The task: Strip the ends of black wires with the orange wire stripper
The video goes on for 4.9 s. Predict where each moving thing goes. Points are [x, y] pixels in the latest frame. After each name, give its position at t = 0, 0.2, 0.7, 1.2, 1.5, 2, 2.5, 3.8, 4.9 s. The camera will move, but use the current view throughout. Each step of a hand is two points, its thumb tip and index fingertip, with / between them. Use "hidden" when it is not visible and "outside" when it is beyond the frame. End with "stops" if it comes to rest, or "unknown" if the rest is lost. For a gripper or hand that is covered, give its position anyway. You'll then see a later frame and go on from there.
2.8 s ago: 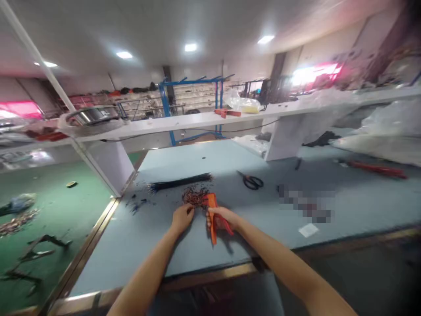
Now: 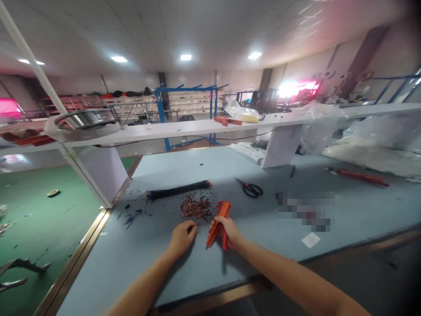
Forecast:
orange wire stripper: [220, 220] [215, 220] [211, 229] [210, 222] [208, 228] [208, 225] [210, 223] [206, 220] [206, 224]
left hand: [195, 227]/[197, 230] [193, 221]/[194, 225] [189, 220]/[188, 221] [190, 223]/[192, 226] [190, 223]/[192, 226] [190, 223]/[192, 227] [188, 220]/[190, 223] [185, 219]/[187, 220] [189, 223]/[190, 226]
right hand: [214, 218]/[215, 219] [209, 219]/[210, 220] [210, 239]/[204, 235] [215, 234]/[202, 230] [217, 246]/[202, 241] [215, 243]/[202, 236] [214, 235]/[202, 231] [208, 227]/[202, 230] [205, 232]/[203, 236]

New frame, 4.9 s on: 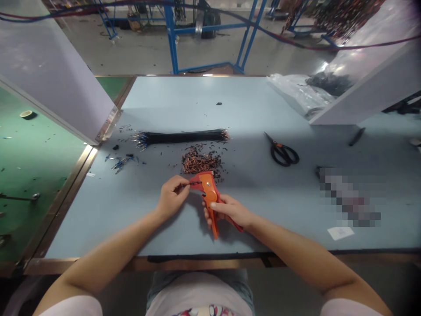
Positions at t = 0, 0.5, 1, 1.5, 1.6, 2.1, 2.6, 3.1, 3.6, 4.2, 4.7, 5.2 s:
orange wire stripper: [211, 194] [213, 199] [212, 201] [213, 203] [212, 203] [213, 202] [213, 200] [215, 201] [215, 201] [217, 187] [214, 191] [214, 194]
short black wire: [188, 183] [189, 187] [188, 190] [188, 191] [188, 191] [188, 191] [188, 190] [188, 193] [188, 194] [181, 183] [182, 188] [187, 187]
left hand: [189, 186]/[189, 189] [188, 188]/[189, 191] [187, 191]/[187, 197] [187, 193]/[187, 199] [188, 193]/[187, 199] [189, 193]/[188, 199] [188, 192]/[189, 196] [187, 195]/[188, 200] [187, 196]/[188, 201] [183, 184]/[186, 184] [183, 189]/[186, 187] [184, 189]/[188, 187]
right hand: [209, 205]/[205, 206] [207, 213]/[206, 209] [208, 222]/[210, 215] [206, 225]/[213, 220] [207, 225]/[213, 219] [206, 223]/[212, 218] [207, 220]/[214, 221] [213, 220]/[218, 223] [213, 222]/[220, 225] [220, 200]/[210, 194] [216, 211]/[204, 202] [216, 217]/[202, 206]

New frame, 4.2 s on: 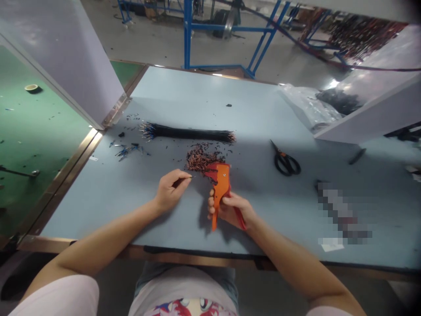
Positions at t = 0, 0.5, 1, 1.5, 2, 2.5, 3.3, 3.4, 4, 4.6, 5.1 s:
orange wire stripper: [222, 186] [217, 190] [217, 193] [217, 196] [217, 197] [217, 198] [222, 185] [221, 187] [214, 194] [217, 196] [218, 197]
short black wire: [186, 178] [187, 183] [192, 183] [192, 185] [193, 186] [193, 187] [188, 178] [189, 177] [189, 180] [193, 185] [193, 186]
left hand: [188, 179]/[190, 180] [187, 184]/[192, 183] [189, 184]/[194, 182] [190, 186]/[195, 186] [192, 187]/[195, 189] [193, 188]/[195, 190] [188, 179]/[190, 179] [189, 181]/[191, 179] [188, 182]/[190, 183] [193, 187]/[195, 188] [193, 187]/[195, 190]
right hand: [224, 199]/[213, 193] [219, 210]/[206, 199] [218, 216]/[204, 203] [216, 217]/[202, 207] [214, 214]/[207, 213] [212, 216]/[213, 219] [224, 199]/[212, 192] [220, 204]/[209, 195] [215, 210]/[209, 206] [215, 218]/[207, 211] [213, 215]/[209, 214]

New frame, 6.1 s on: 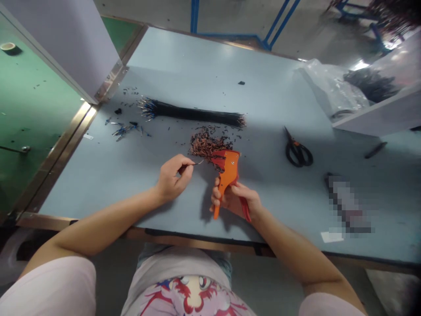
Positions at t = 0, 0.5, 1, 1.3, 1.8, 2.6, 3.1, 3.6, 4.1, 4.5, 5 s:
orange wire stripper: [229, 175] [232, 174] [234, 174] [228, 174] [226, 177] [225, 190] [225, 191] [226, 188] [235, 171] [222, 203] [228, 162]
short black wire: [191, 164] [201, 175] [200, 170] [187, 149] [200, 163] [207, 187] [207, 190] [207, 186] [191, 163] [185, 154] [182, 152]
left hand: [190, 166]/[194, 167] [198, 176]/[200, 176] [196, 172]/[198, 173] [187, 153]/[188, 151] [198, 166]/[199, 166] [210, 189]/[216, 187] [211, 192]/[217, 190] [210, 189]/[214, 188] [194, 165]/[193, 170] [188, 155]/[187, 160] [185, 154]/[187, 154]
right hand: [232, 187]/[219, 183] [226, 194]/[219, 183] [220, 191]/[220, 185] [221, 192]/[214, 180] [224, 192]/[213, 183] [226, 206]/[215, 205] [223, 204]/[218, 207] [224, 197]/[222, 205] [235, 173]/[225, 177] [225, 221]/[215, 217] [226, 180]/[216, 163]

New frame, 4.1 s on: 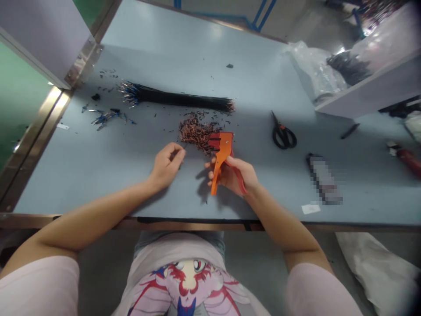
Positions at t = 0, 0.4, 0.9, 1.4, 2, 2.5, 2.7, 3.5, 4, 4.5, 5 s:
orange wire stripper: [224, 154] [213, 186] [217, 145] [213, 152] [212, 158] [212, 160] [212, 161] [210, 162] [210, 163] [221, 149] [209, 155]
short black wire: [180, 150] [173, 141] [170, 139] [180, 139] [184, 145] [185, 148] [185, 148] [184, 152] [183, 154] [180, 148] [184, 150]
left hand: [183, 152]/[183, 156] [176, 142]/[176, 147] [173, 141]/[176, 141] [176, 142]/[181, 140] [181, 148]/[184, 149] [182, 149]/[184, 150] [182, 150]/[184, 150] [182, 152]/[184, 152] [182, 154]/[184, 158] [180, 150]/[183, 152] [182, 151]/[183, 151]
right hand: [224, 157]/[214, 161] [216, 201]/[207, 199] [215, 163]/[206, 148] [212, 175]/[202, 156] [208, 175]/[200, 167] [208, 176]/[202, 172] [207, 177]/[202, 173] [204, 176]/[203, 177] [203, 178]/[212, 187] [218, 161]/[209, 160] [209, 171]/[200, 164]

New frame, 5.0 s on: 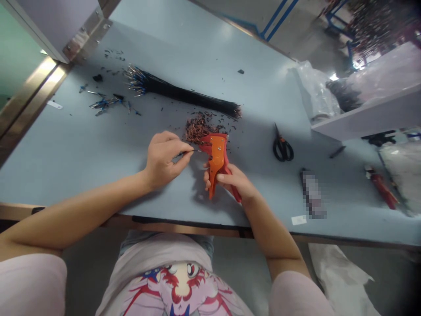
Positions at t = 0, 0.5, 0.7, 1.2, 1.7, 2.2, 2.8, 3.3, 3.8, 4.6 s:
orange wire stripper: [218, 159] [219, 154] [270, 151] [219, 161] [217, 165] [216, 166] [218, 166] stops
right hand: [217, 176]/[206, 167] [227, 188]/[215, 162] [245, 182]/[236, 155] [216, 183]/[205, 166] [215, 184]/[204, 174] [213, 183]/[204, 174] [216, 181]/[206, 173] [217, 181]/[205, 176] [217, 181]/[207, 176] [218, 180]/[210, 178]

